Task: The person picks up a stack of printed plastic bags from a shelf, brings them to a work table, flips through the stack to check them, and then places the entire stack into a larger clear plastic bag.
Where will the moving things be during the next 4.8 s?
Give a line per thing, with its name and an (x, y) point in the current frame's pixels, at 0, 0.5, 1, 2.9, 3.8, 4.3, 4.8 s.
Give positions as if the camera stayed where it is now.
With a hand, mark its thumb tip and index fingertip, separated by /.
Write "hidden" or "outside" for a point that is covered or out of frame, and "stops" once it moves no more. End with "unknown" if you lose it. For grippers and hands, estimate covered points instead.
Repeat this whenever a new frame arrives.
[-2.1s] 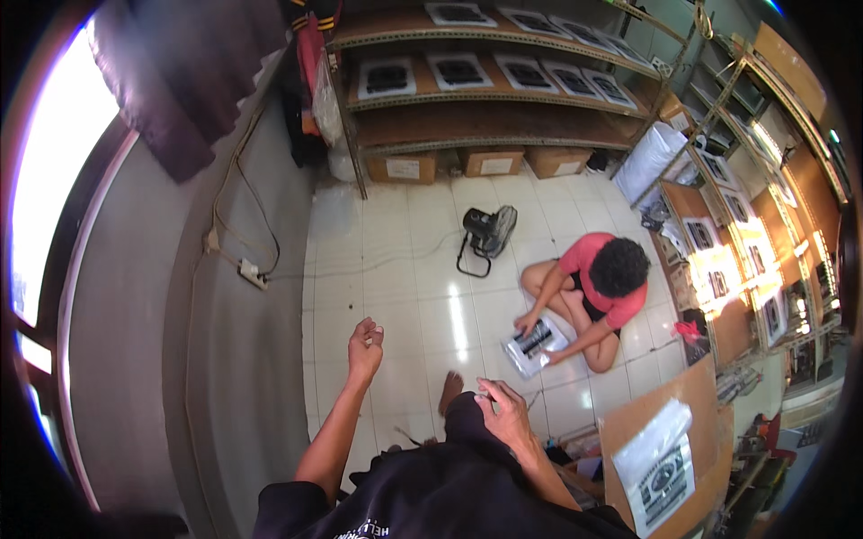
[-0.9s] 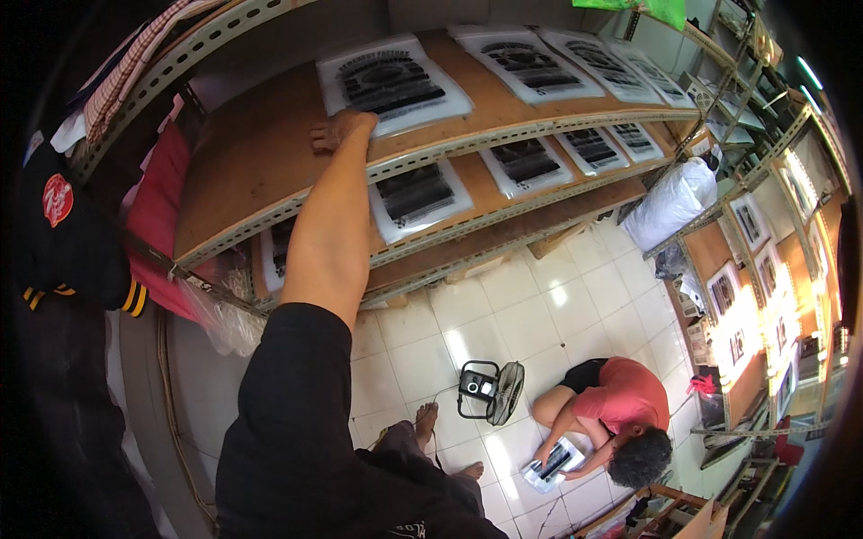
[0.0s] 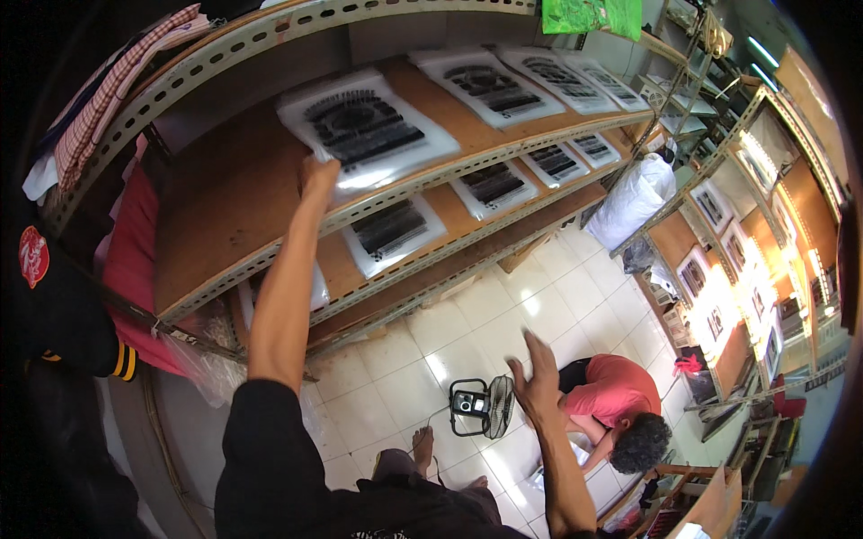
stack of printed plastic bags: (364, 129) (399, 394) hidden hidden hidden hidden hidden
left hand: (333, 162)/(327, 162) (349, 354)/(342, 339) outside outside outside stops
right hand: (512, 361)/(529, 332) (450, 368)/(440, 345) outside unknown

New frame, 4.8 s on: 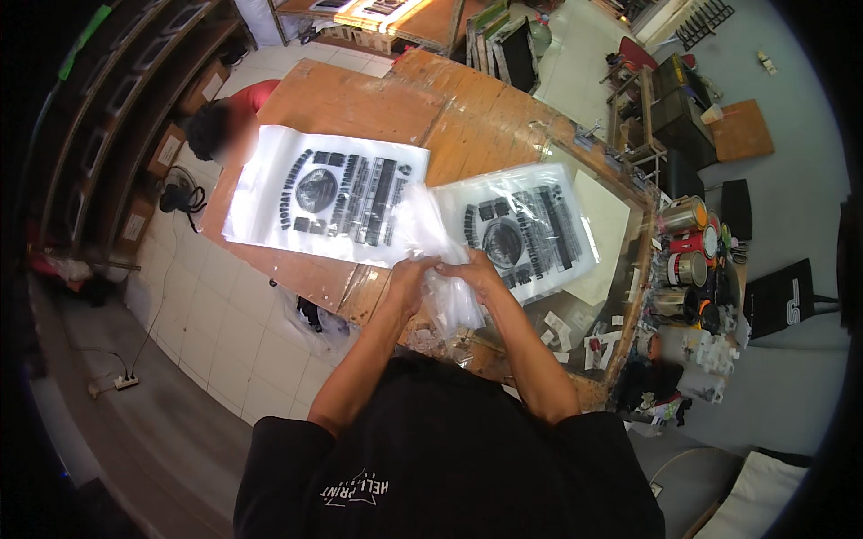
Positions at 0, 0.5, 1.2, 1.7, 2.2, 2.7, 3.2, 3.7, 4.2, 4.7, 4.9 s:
stack of printed plastic bags: (496, 243) (492, 246) (487, 242) (490, 243) (489, 243) (488, 245) (476, 249) stops
left hand: (433, 258)/(435, 258) (426, 267)/(417, 261) (411, 267)/(425, 265) (418, 273)/(418, 266) (417, 267)/(420, 267) (417, 268)/(420, 266) (412, 276)/(414, 272) (406, 282)/(416, 279) (410, 282)/(417, 275) (401, 273)/(417, 271) (402, 274)/(418, 273)
right hand: (438, 268)/(442, 251) (452, 251)/(448, 253) (427, 269)/(430, 249) (442, 258)/(442, 251) (451, 254)/(445, 250) (434, 253)/(435, 251) (461, 237)/(465, 231) (413, 282)/(435, 256) (439, 252)/(439, 247) (423, 270)/(425, 257) (415, 273)/(427, 256)

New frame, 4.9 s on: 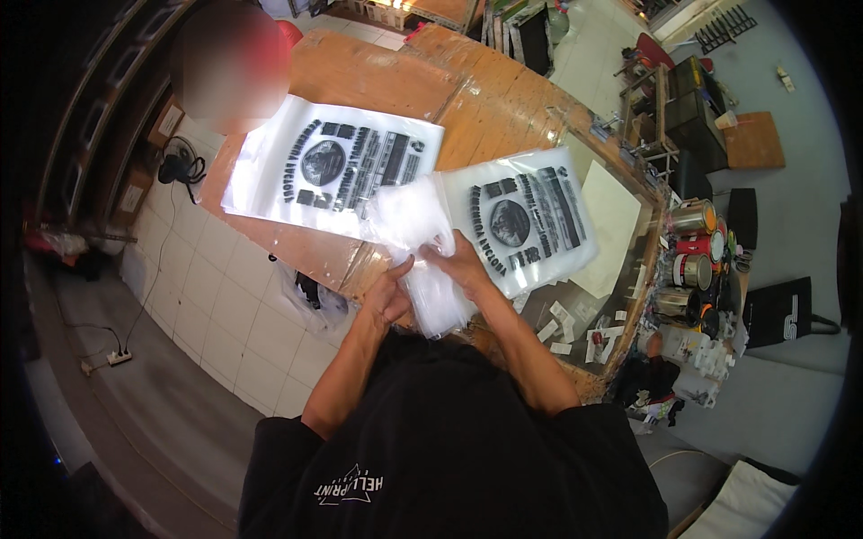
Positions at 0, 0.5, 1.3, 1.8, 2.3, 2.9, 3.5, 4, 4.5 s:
stack of printed plastic bags: (491, 226) (490, 228) (487, 228) (493, 232) (493, 236) (514, 231) (588, 162) (595, 112) (515, 189)
left hand: (409, 253)/(426, 254) (413, 256)/(429, 253) (411, 260)/(420, 257) (423, 251)/(431, 245) (444, 246)/(435, 241) (458, 237)/(457, 232) (631, 102)/(603, 92) (666, 21)/outside (740, 83)/(694, 34)
right hand: (423, 253)/(436, 236) (438, 249)/(438, 236) (456, 252)/(452, 234) (436, 263)/(439, 236) (434, 281)/(442, 252) (493, 279)/(503, 256) (589, 226)/(577, 220) (530, 231)/(486, 213) (525, 226)/(474, 203)

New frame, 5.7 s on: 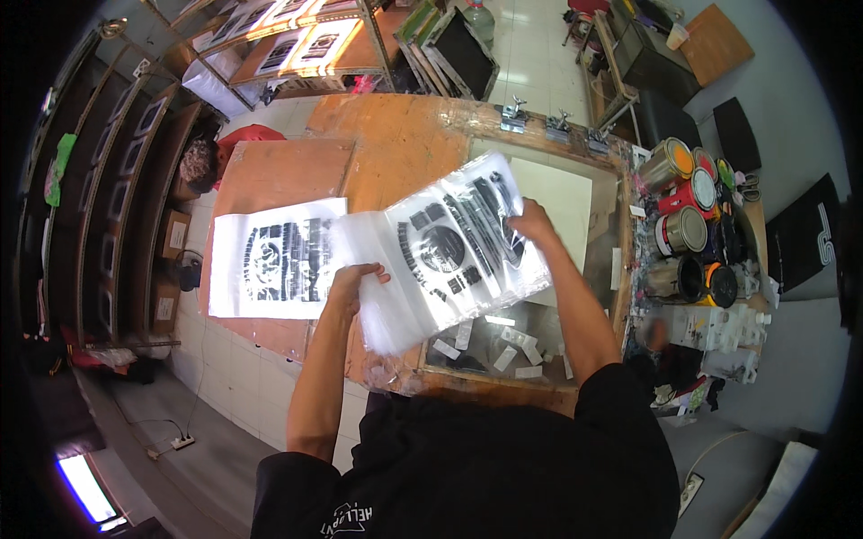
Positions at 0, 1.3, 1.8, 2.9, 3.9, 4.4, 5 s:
stack of printed plastic bags: (438, 251) (441, 218) (420, 245) (380, 229) (416, 225) (412, 225) (403, 206)
left hand: (376, 268)/(376, 264) (359, 245)/(363, 239) (373, 252)/(381, 240) (415, 262)/(394, 232) (371, 222)/(374, 214) (407, 215)/(417, 197) (318, 187)/(325, 190)
right hand: (506, 219)/(504, 209) (520, 179)/(528, 171) (470, 243)/(484, 205) (354, 248)/(349, 162) (467, 219)/(481, 206) (468, 202)/(461, 220) (492, 193)/(496, 180)

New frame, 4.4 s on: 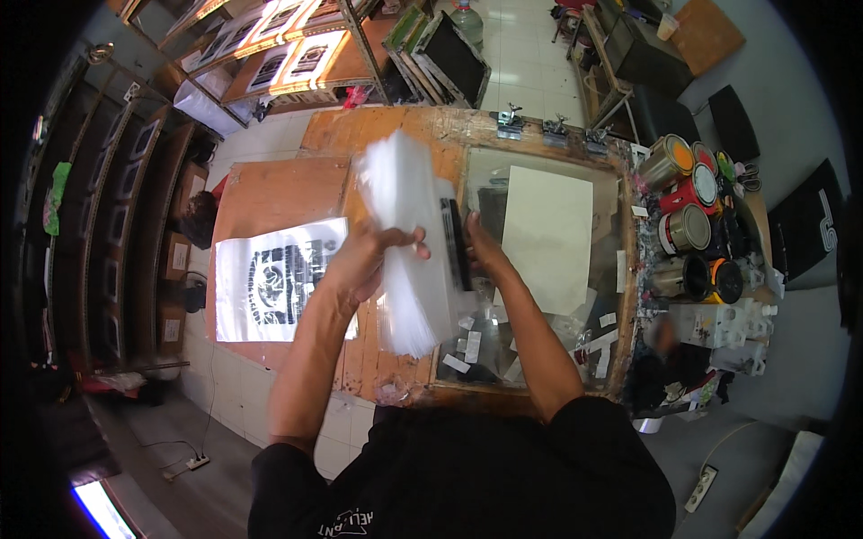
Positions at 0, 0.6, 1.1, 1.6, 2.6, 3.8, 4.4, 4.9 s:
stack of printed plastic bags: (415, 243) (405, 224) (440, 246) (436, 201) (447, 230) (451, 189) (457, 234) (456, 241)
left hand: (409, 237)/(419, 217) (316, 211)/(324, 213) (365, 266)/(370, 263) (360, 264)/(345, 249) (358, 239)/(363, 238) (372, 237)/(367, 228) (374, 240)/(376, 241) (382, 241)/(395, 240)
right hand: (470, 214)/(464, 231) (495, 203)/(498, 190) (510, 205)/(514, 194) (538, 217)/(554, 200) (527, 190)/(530, 183) (537, 207)/(546, 201) (528, 198)/(537, 183) (528, 205)/(547, 181)

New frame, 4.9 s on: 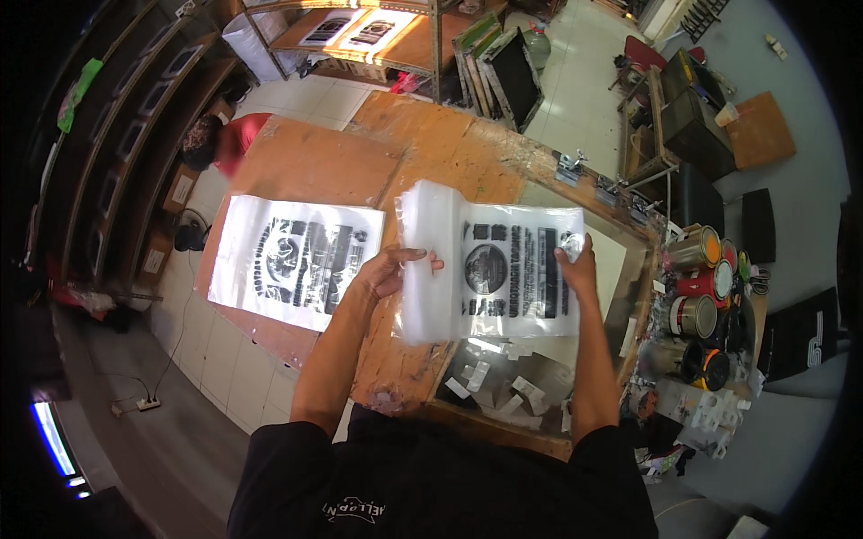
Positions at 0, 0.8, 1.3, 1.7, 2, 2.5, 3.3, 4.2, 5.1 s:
stack of printed plastic bags: (488, 268) (510, 278) (499, 281) (492, 281) (489, 279) (480, 281) (483, 273) (478, 274) (480, 282)
left hand: (420, 250)/(432, 252) (441, 260)/(450, 256) (426, 272)/(431, 269) (414, 277)/(420, 271) (408, 283)/(415, 273) (397, 288)/(396, 281) (404, 284)/(403, 279) (417, 277)/(424, 269) (416, 277)/(409, 267)
right hand: (561, 251)/(585, 234) (443, 274)/(474, 260) (429, 283)/(460, 254) (415, 293)/(444, 263) (423, 290)/(441, 264) (427, 280)/(438, 267) (453, 273)/(458, 262) (446, 291)/(449, 253) (410, 296)/(436, 254)

